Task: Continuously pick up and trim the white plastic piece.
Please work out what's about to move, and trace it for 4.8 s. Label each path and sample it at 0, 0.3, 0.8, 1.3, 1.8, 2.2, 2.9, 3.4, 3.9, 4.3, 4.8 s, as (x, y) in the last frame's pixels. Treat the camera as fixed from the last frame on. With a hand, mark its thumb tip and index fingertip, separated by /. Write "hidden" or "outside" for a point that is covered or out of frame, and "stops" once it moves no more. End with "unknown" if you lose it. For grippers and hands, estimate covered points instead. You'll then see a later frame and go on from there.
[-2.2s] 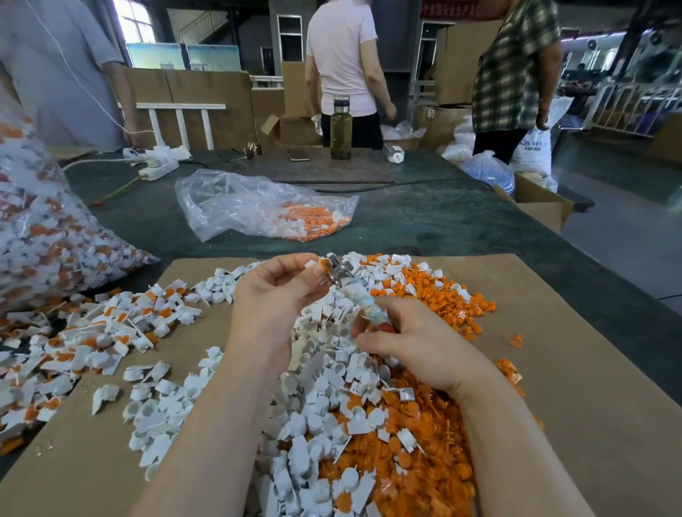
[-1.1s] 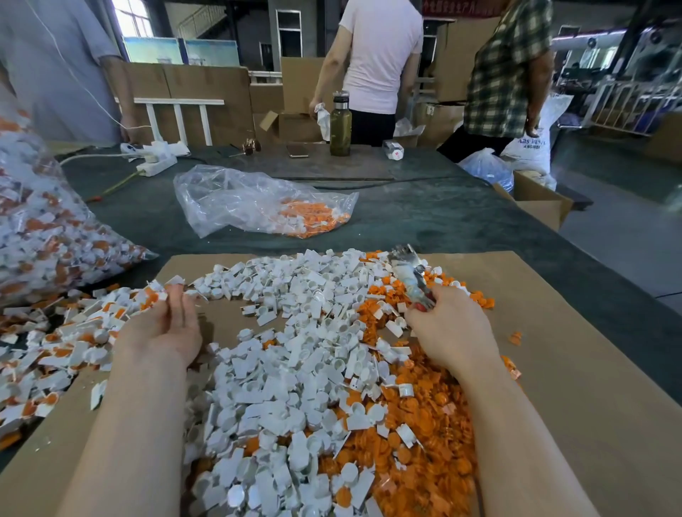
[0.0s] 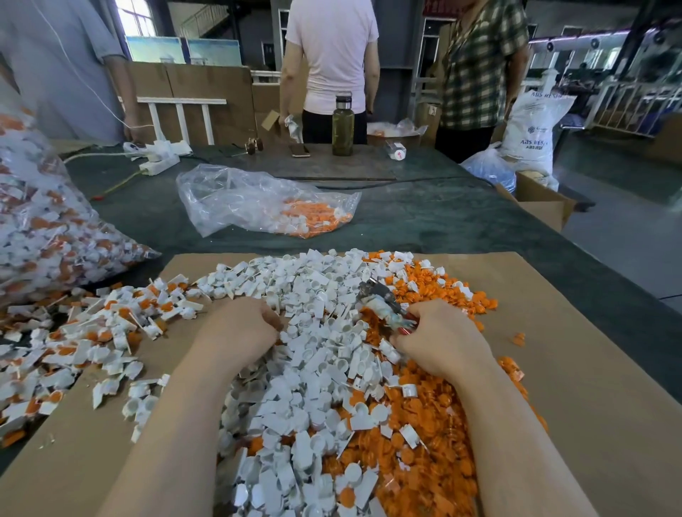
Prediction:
metal pliers with taped handle: (386, 308) (401, 300) (392, 308) (397, 276) (391, 251) (391, 253) (377, 255) (377, 269) (385, 253) (382, 255) (365, 292)
white plastic piece: hidden hidden hidden (315, 287) (349, 275) (359, 274) (355, 275) (337, 264) (353, 274) (351, 275) (323, 260)
orange plastic cap: hidden hidden hidden hidden (362, 276) (370, 273) (365, 279) (343, 265) (361, 276) (359, 277) (329, 261)
left hand: (267, 331)/(285, 325) (273, 328)/(284, 331) (277, 334)/(286, 323) (342, 295)/(315, 291) (359, 286)/(351, 284) (366, 279)/(361, 275) (363, 272)/(354, 278) (340, 267)/(335, 268) (357, 275)/(351, 276) (353, 273)/(347, 277) (327, 265)/(325, 266)
right hand: (397, 337)/(406, 339) (413, 327)/(418, 328) (408, 335)/(413, 334) (388, 302)/(400, 307) (366, 274)/(374, 275) (367, 275)/(382, 276) (365, 286)/(373, 289) (362, 306)/(364, 300) (362, 276)/(378, 294) (361, 282)/(371, 295) (350, 328)/(351, 315)

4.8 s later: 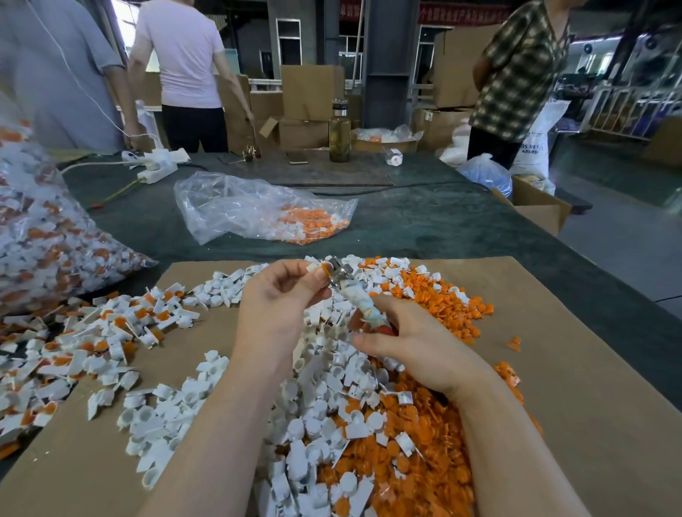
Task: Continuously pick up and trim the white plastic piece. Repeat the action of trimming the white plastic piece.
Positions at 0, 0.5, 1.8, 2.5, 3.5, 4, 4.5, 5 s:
metal pliers with taped handle: (360, 298) (354, 298) (389, 299) (360, 314) (376, 270) (373, 268) (388, 265) (392, 263)
left hand: (322, 272)/(320, 273) (320, 273)/(318, 272) (236, 276)/(230, 271) (346, 330)/(341, 318) (358, 298)/(357, 284) (357, 292)/(362, 281) (354, 291)/(347, 285) (356, 294)/(346, 287)
right hand: (345, 335)/(347, 321) (354, 334)/(348, 338) (389, 324)/(399, 329) (371, 336)/(379, 336) (357, 302)/(365, 295) (354, 296)/(359, 294) (358, 293)/(368, 286) (365, 279)/(370, 279)

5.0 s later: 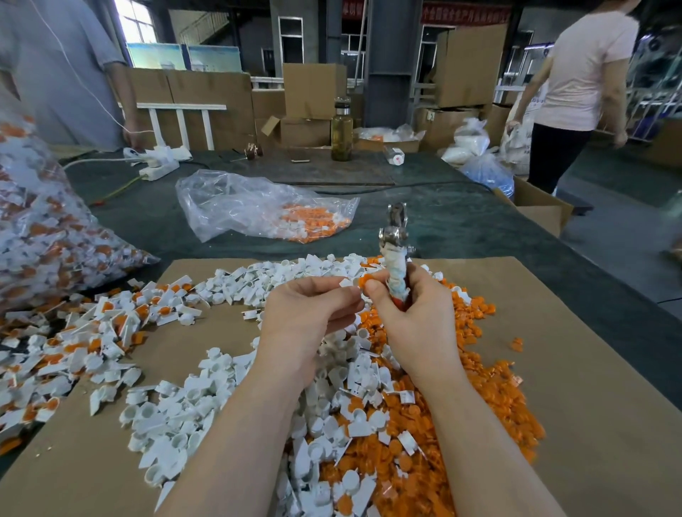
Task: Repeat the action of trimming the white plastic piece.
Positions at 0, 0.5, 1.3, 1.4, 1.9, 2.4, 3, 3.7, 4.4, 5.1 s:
metal pliers with taped handle: (395, 261) (394, 262) (377, 264) (378, 269) (372, 295) (365, 295) (389, 281) (365, 312) (364, 314) (363, 307)
white plastic piece: (347, 284) (355, 280) (346, 277) (341, 275) (333, 268) (324, 265) hidden hidden hidden hidden
orange plastic cap: (363, 284) (366, 279) (353, 278) (349, 274) (340, 269) (331, 266) hidden hidden hidden hidden
left hand: (358, 292)/(348, 286) (367, 290)/(355, 285) (350, 278)/(345, 279) (345, 276)/(340, 276) (335, 270)/(334, 271) (331, 269)/(331, 269) (184, 301)/(190, 294) (275, 283)/(271, 284) (305, 321)/(305, 312) (319, 298)/(316, 282)
right hand: (368, 277)/(373, 277) (368, 280)/(375, 281) (361, 294)/(361, 283) (363, 300)/(363, 290) (357, 329)/(364, 323) (358, 326)/(353, 326) (376, 303)/(388, 312) (374, 329)/(375, 325) (372, 332)/(377, 327) (368, 326)/(377, 324)

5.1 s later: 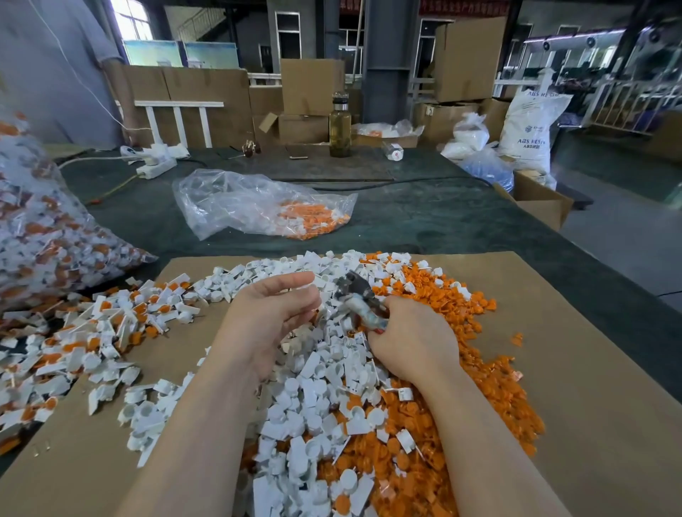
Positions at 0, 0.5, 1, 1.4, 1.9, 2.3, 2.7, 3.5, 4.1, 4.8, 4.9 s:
metal pliers with taped handle: (362, 304) (383, 265) (387, 261) (382, 260) (388, 259) (389, 259) (385, 261) (376, 283) (366, 293) (393, 281) (394, 283)
white plastic piece: (311, 286) (315, 284) (345, 284) (348, 285) (348, 280) (353, 277) (353, 279) (333, 271) (327, 267) hidden hidden
orange plastic cap: hidden hidden (368, 285) (359, 287) (360, 277) (363, 275) (364, 277) (342, 271) (336, 268) hidden hidden
left hand: (317, 295)/(314, 279) (317, 284)/(315, 283) (348, 282)/(346, 286) (348, 285)/(342, 287) (356, 287)/(354, 288) (360, 285)/(358, 285) (361, 281)/(357, 284) (337, 273)/(333, 277) (332, 270)/(333, 273) (184, 295)/(195, 285) (174, 300)/(183, 288)
right hand: (367, 323)/(376, 321) (366, 293)/(369, 281) (363, 291)/(365, 280) (356, 285)/(362, 281) (363, 275)/(373, 274) (364, 279)/(376, 276) (361, 279)/(373, 277) (363, 321)/(364, 312) (363, 327)/(352, 324) (384, 303)/(399, 313) (391, 306)/(406, 315)

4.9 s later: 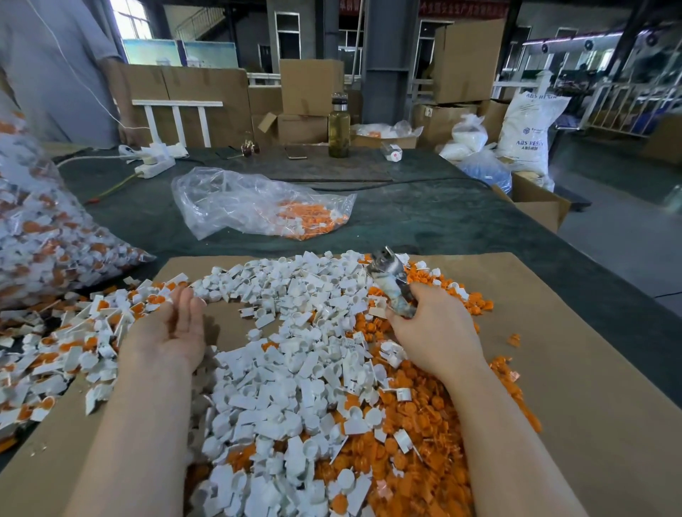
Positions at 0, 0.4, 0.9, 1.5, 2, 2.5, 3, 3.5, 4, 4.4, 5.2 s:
metal pliers with taped handle: (392, 282) (369, 301) (355, 317) (369, 289) (378, 273) (396, 262) (385, 263) (383, 263) (375, 268) (370, 286) (361, 297)
white plastic piece: hidden hidden hidden hidden (297, 309) (333, 278) (346, 275) (353, 278) (343, 280) (324, 266) (320, 267)
orange plastic cap: hidden hidden hidden hidden hidden (357, 279) (359, 277) (362, 277) (349, 281) (333, 267) (329, 268)
left hand: (172, 299)/(181, 287) (198, 279)/(203, 278) (296, 306)/(305, 296) (289, 323)/(323, 306) (304, 300)/(302, 304) (344, 279)/(338, 279) (349, 277)/(345, 274) (360, 277)/(360, 274) (348, 274)/(344, 277) (326, 266)/(326, 263) (325, 271)/(325, 267)
right hand: (389, 306)/(404, 315) (378, 324)/(383, 324) (368, 334)/(368, 321) (371, 311)/(378, 316) (364, 298)/(369, 297) (363, 278)/(369, 281) (360, 276)/(372, 276) (360, 279)/(373, 282) (358, 294)/(359, 286) (354, 321)/(357, 313) (360, 329)/(349, 326)

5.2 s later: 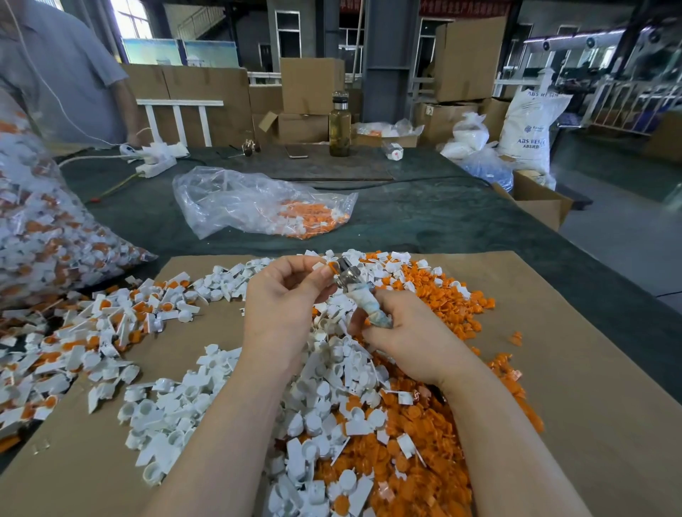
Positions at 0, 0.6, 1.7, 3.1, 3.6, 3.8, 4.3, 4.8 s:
metal pliers with taped handle: (362, 295) (389, 275) (364, 308) (379, 271) (382, 264) (382, 264) (380, 265) (373, 266)
white plastic piece: hidden hidden hidden (324, 293) (330, 281) (336, 280) (347, 281) (346, 283)
left hand: (327, 270)/(327, 266) (214, 284)/(222, 280) (318, 313)/(336, 299) (334, 301)/(329, 285) (345, 286)/(336, 274) (349, 286)/(338, 279) (352, 289)/(348, 286) (352, 286)/(350, 287)
right hand: (361, 327)/(351, 325) (379, 296)/(386, 305) (379, 325)/(382, 319) (361, 294)/(367, 290) (356, 281)/(362, 278) (358, 278)/(368, 278) (357, 280)/(370, 283) (354, 284)/(362, 284)

